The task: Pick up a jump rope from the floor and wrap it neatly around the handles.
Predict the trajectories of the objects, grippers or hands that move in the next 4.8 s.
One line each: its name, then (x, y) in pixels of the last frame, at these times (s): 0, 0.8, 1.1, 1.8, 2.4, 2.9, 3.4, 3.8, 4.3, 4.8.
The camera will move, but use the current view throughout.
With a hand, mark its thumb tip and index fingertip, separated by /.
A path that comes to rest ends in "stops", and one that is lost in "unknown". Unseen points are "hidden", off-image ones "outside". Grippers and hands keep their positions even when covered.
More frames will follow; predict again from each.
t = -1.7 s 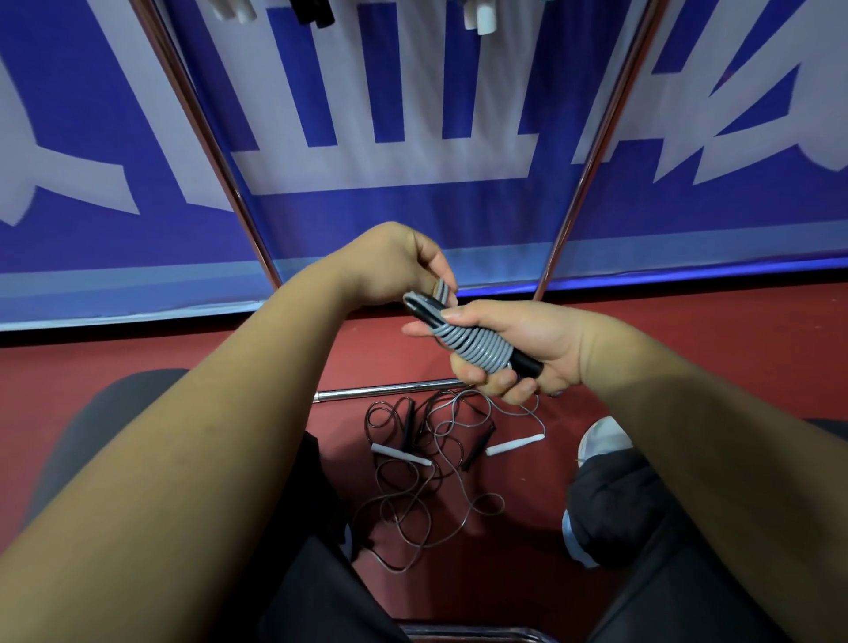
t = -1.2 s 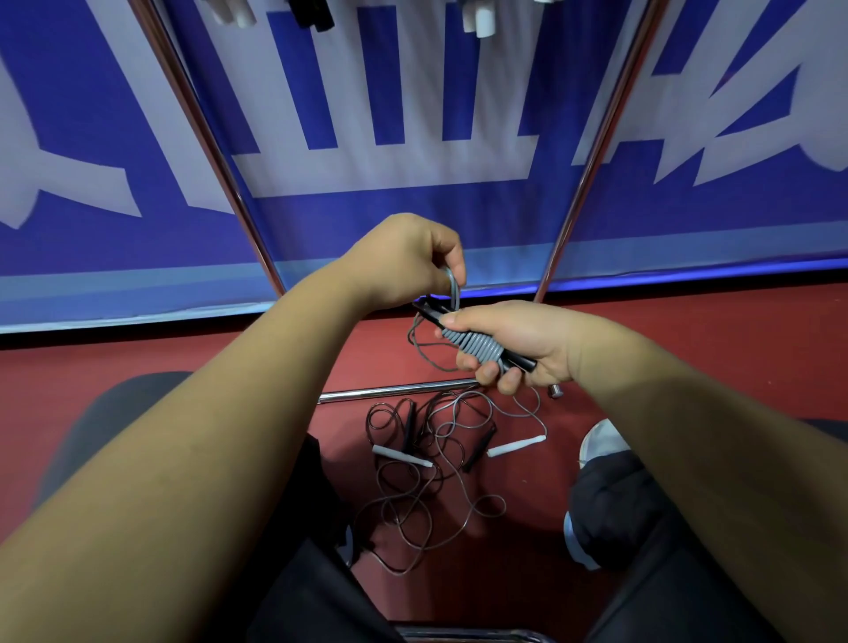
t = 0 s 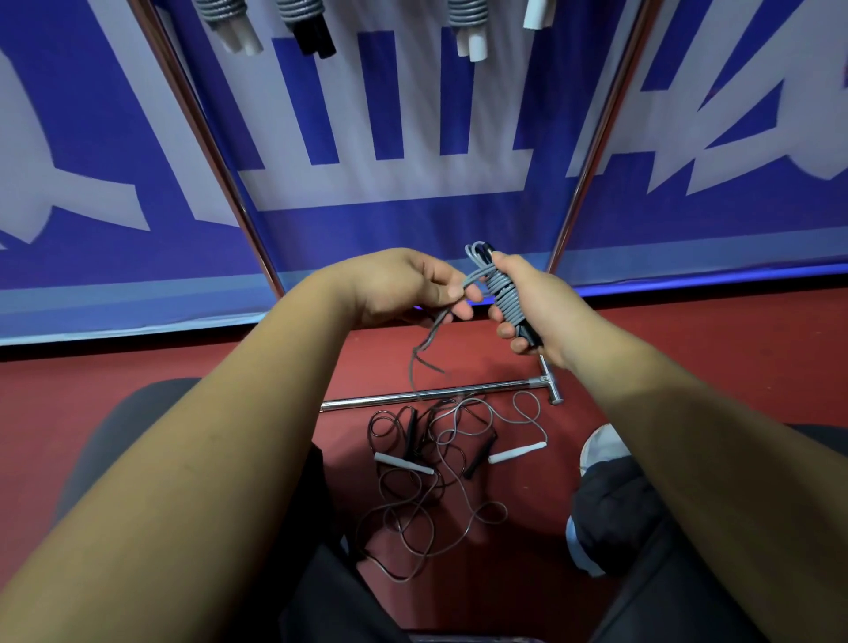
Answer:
gray jump rope with black handles: (504, 296) (488, 319) (490, 332) (479, 348) (486, 334) (497, 323) (485, 331) (480, 373) (489, 347) (495, 331)
left hand: (456, 296)/(472, 302) (451, 302)/(443, 303) (436, 312)/(450, 306) (445, 297)/(450, 290) (452, 331)/(438, 329) (453, 288)/(456, 305) (445, 339)/(447, 329) (441, 327)/(455, 324) (457, 305)/(467, 297) (450, 311)/(437, 313)
right hand: (493, 253)/(481, 284) (471, 285)/(445, 318) (465, 302)/(454, 333) (460, 308)/(448, 346) (467, 292)/(459, 327) (483, 275)/(468, 315) (465, 292)/(454, 331) (447, 338)/(425, 385) (482, 299)/(461, 337) (484, 281)/(462, 323)

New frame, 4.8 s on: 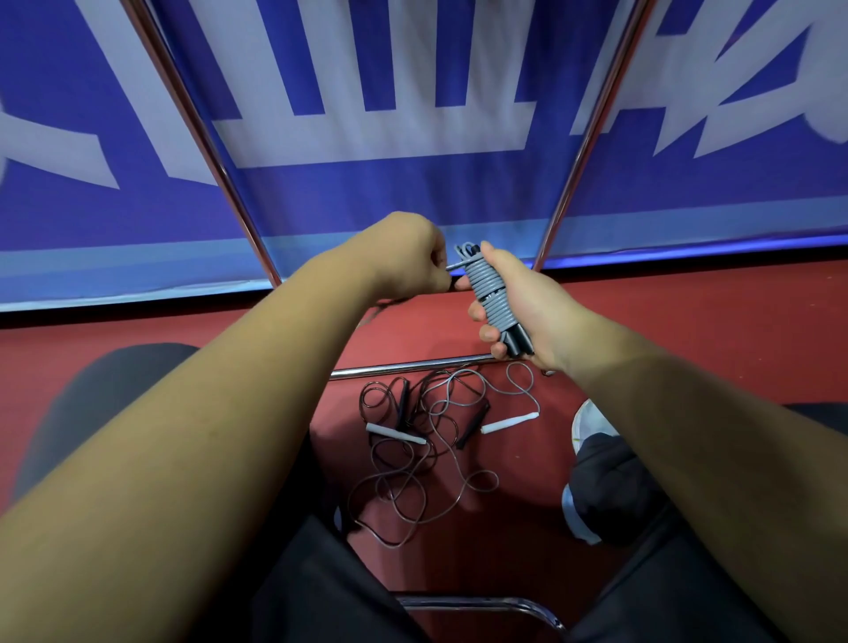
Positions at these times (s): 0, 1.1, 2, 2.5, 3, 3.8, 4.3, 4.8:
gray jump rope with black handles: (493, 298) (489, 313) (495, 323) (493, 317) (481, 315) (492, 303) (497, 291) (494, 299)
left hand: (445, 277)/(432, 279) (439, 308)/(447, 300) (453, 275)/(468, 266) (456, 287)/(461, 279) (456, 308)/(439, 293) (445, 284)/(426, 285) (449, 276)/(431, 283) (421, 210)/(423, 221)
right hand: (483, 244)/(458, 289) (459, 268)/(447, 330) (479, 300)/(460, 310) (476, 258)/(460, 297) (473, 264)/(451, 306) (482, 249)/(456, 294) (481, 237)/(462, 288) (475, 248)/(460, 292)

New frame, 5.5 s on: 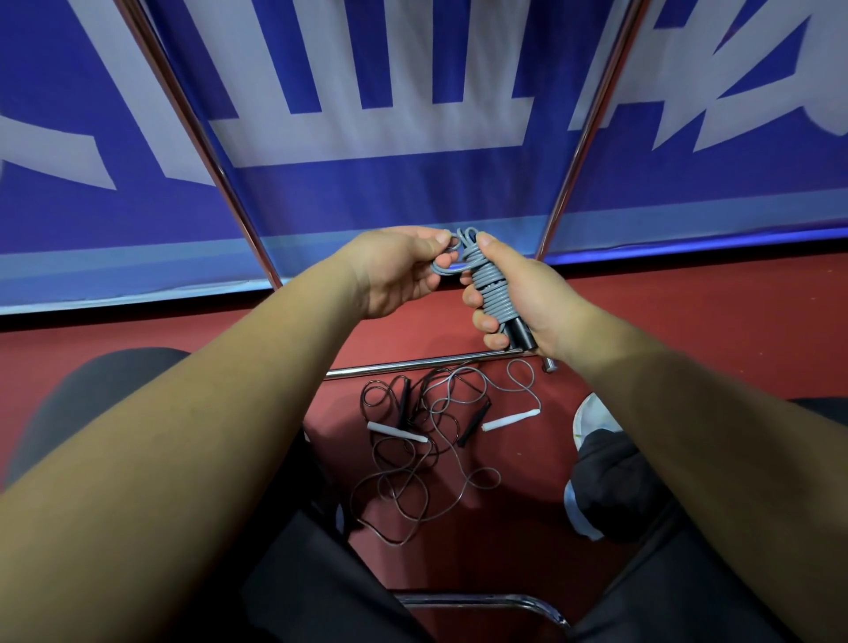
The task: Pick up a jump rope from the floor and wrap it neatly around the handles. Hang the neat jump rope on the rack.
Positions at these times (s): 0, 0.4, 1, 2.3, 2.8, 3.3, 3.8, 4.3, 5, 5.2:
gray jump rope with black handles: (493, 290) (494, 298) (491, 297) (495, 299) (498, 328) (482, 319) (476, 310) (460, 261) outside outside
left hand: (442, 239)/(453, 242) (449, 247)/(448, 250) (437, 264)/(440, 258) (450, 252)/(463, 247) (447, 291)/(451, 288) (413, 224)/(415, 235) (431, 197)/(436, 205) (468, 165)/(472, 178) outside outside
right hand: (477, 236)/(463, 282) (470, 244)/(460, 284) (475, 243)/(462, 286) (478, 250)/(467, 295) (475, 295)/(467, 338) (451, 277)/(451, 320) (444, 266)/(450, 308) (480, 228)/(473, 221) outside outside

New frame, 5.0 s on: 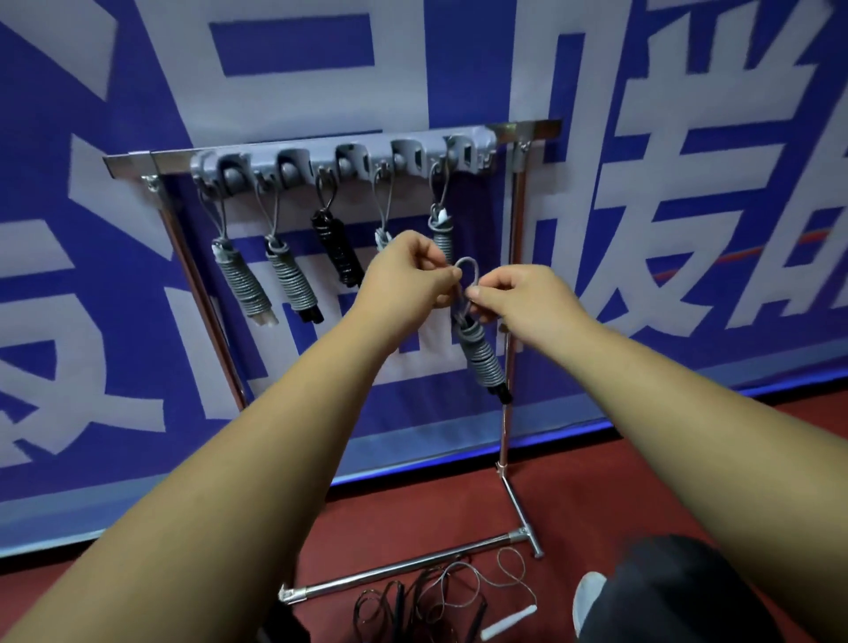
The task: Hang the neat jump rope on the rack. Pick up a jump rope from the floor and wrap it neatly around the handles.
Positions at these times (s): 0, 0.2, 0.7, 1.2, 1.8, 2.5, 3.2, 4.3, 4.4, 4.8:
gray jump rope with black handles: (480, 354) (502, 311) (498, 242) (496, 264) stops
black jump rope: (408, 610) (408, 610) (408, 610) (408, 610) (408, 610) (408, 610) (392, 580) (376, 589) (375, 573) (395, 522)
left hand: (452, 277)/(440, 270) (465, 226)/(461, 221) (478, 144)/(484, 139) (465, 174)/(477, 175) (445, 291)/(455, 292) (390, 602)/(391, 610) outside/(407, 640) (407, 567)/(411, 562) (400, 561)/(409, 564) (396, 424)/(400, 428)
right hand: (469, 288)/(471, 299) (490, 235)/(491, 248) (498, 157)/(493, 174) (493, 186)/(493, 205) (487, 295)/(481, 302) (444, 581)/(442, 592) (441, 639)/outside (415, 517)/(415, 520) (420, 485)/(424, 492) (441, 464)/(443, 470)

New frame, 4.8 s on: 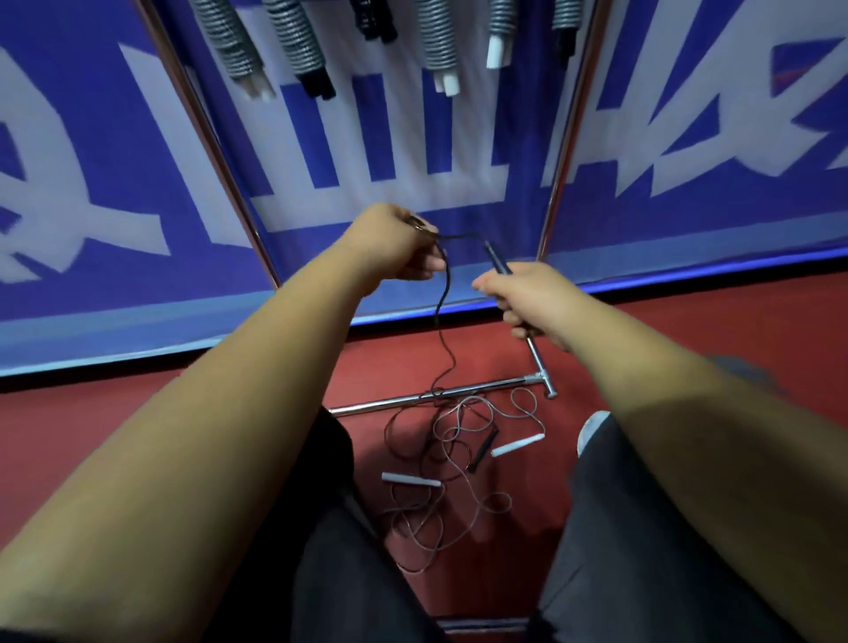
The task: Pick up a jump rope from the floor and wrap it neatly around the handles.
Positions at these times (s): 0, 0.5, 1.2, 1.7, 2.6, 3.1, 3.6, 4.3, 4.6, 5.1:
black jump rope: (445, 302) (461, 292) (455, 314) (439, 323) (444, 320) (439, 308) (439, 313) (434, 316) (433, 315) (450, 318)
left hand: (430, 233)/(434, 240) (425, 298)/(415, 293) (428, 321)/(440, 295) (436, 343)/(443, 340) (430, 248)/(427, 267) (421, 318)/(441, 310) (453, 302)/(454, 309) (393, 272)/(401, 267) (419, 336)/(445, 328) (439, 265)/(439, 281)
right hand: (480, 283)/(481, 291) (469, 273)/(479, 277) (462, 288)/(461, 288) (457, 302)/(451, 295) (464, 280)/(456, 304) (457, 278)/(455, 281) (503, 245)/(486, 268) (442, 294)/(440, 301) (464, 265)/(464, 275) (464, 294)/(456, 301)

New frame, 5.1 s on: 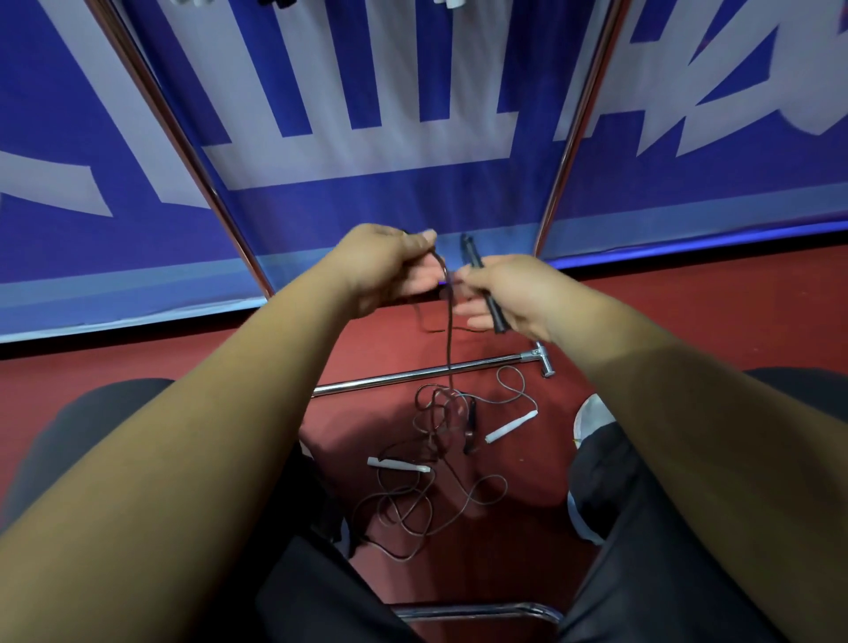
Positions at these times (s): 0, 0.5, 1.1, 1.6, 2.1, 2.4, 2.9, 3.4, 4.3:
black jump rope: (450, 318) (441, 313) (469, 320) (436, 326) (416, 324) (442, 330) (465, 332) (453, 326) (453, 317)
left hand: (433, 237)/(434, 256) (408, 281)/(427, 274) (422, 355)/(439, 339) (444, 253)/(434, 264) (367, 231)/(383, 252) (414, 330)/(449, 331) (449, 287)/(446, 299) (436, 273)/(436, 274) (423, 270)/(431, 274)
right hand: (463, 273)/(453, 280) (457, 248)/(453, 255) (521, 205)/(511, 208) (466, 285)/(456, 293) (439, 268)/(431, 277) (477, 232)/(465, 243) (493, 262)/(481, 268) (468, 279)/(463, 289) (464, 294)/(464, 292)

